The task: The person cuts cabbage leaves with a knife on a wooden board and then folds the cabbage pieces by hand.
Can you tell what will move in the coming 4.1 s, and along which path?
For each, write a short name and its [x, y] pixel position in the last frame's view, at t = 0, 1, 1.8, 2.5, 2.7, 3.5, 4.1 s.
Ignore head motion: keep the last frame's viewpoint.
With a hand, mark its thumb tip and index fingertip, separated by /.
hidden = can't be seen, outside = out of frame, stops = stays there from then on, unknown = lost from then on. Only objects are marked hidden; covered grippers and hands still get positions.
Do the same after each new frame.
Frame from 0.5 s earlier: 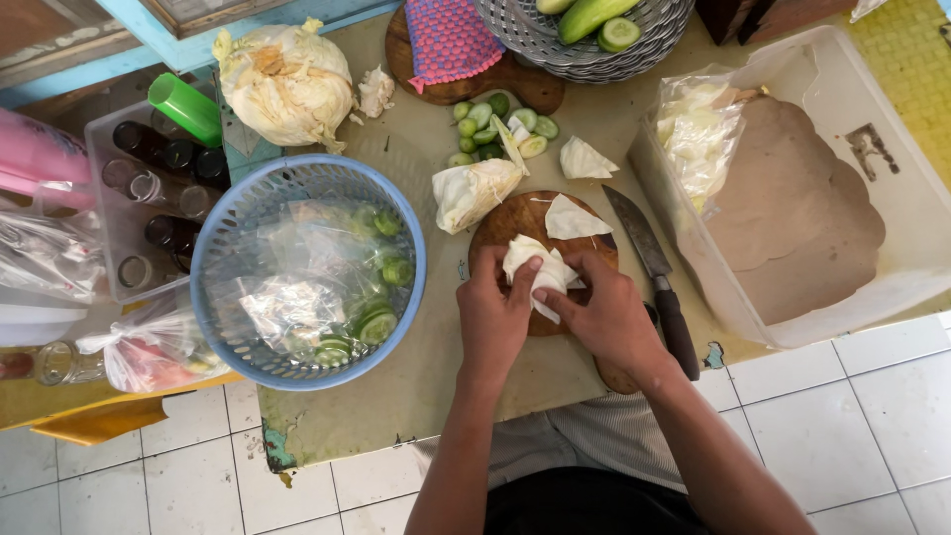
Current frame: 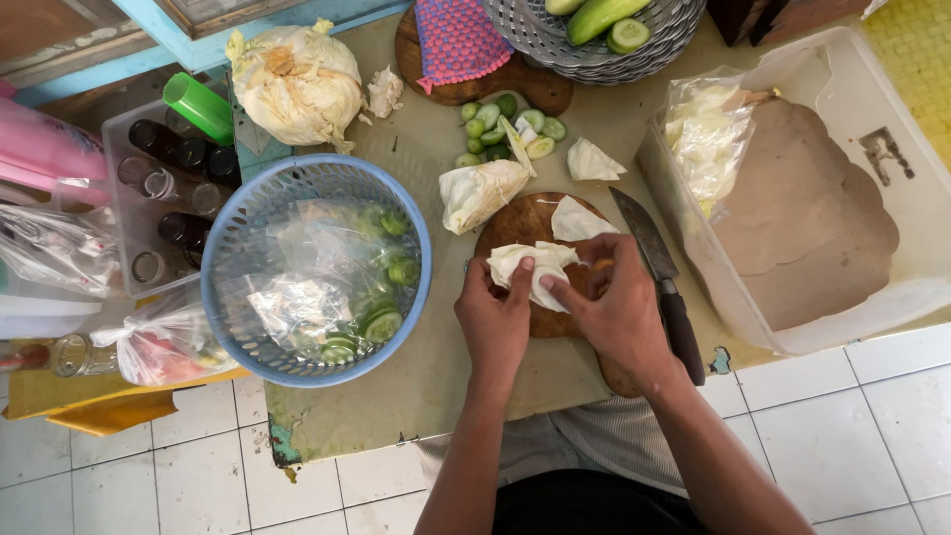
black-handled kitchen knife: [664, 282] [664, 282] [663, 274] [645, 312] [590, 302] [570, 295] [556, 272]
folded white cabbage leaves: [533, 269] [531, 276] [552, 275] [549, 272] [544, 271] stops
left hand: [526, 262]/[514, 264] [518, 281]/[508, 261] [539, 290]/[539, 272] [543, 287]/[524, 264] [544, 286]/[524, 264] [538, 283]/[524, 264] [540, 278]/[523, 257]
right hand: [551, 280]/[589, 250] [554, 285]/[557, 262] [642, 303]/[644, 265] [631, 361]/[656, 310] [594, 352]/[604, 291] [589, 357]/[576, 295] [590, 328]/[562, 269]

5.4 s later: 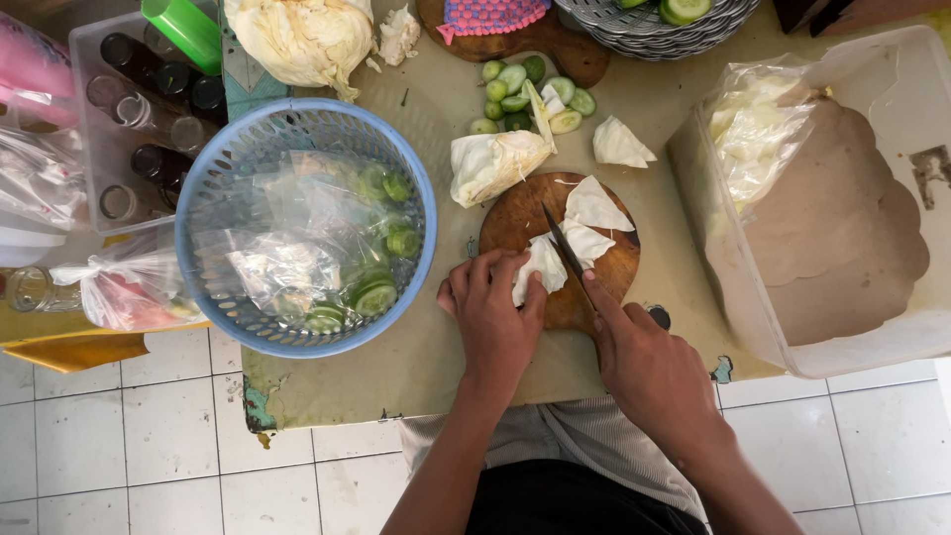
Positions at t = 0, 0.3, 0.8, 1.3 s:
black-handled kitchen knife: [585, 282] [568, 252] [569, 284] [573, 283]
right hand: [598, 328]/[590, 269] [584, 304]/[574, 249] [584, 335]/[573, 277] [589, 334]/[575, 273]

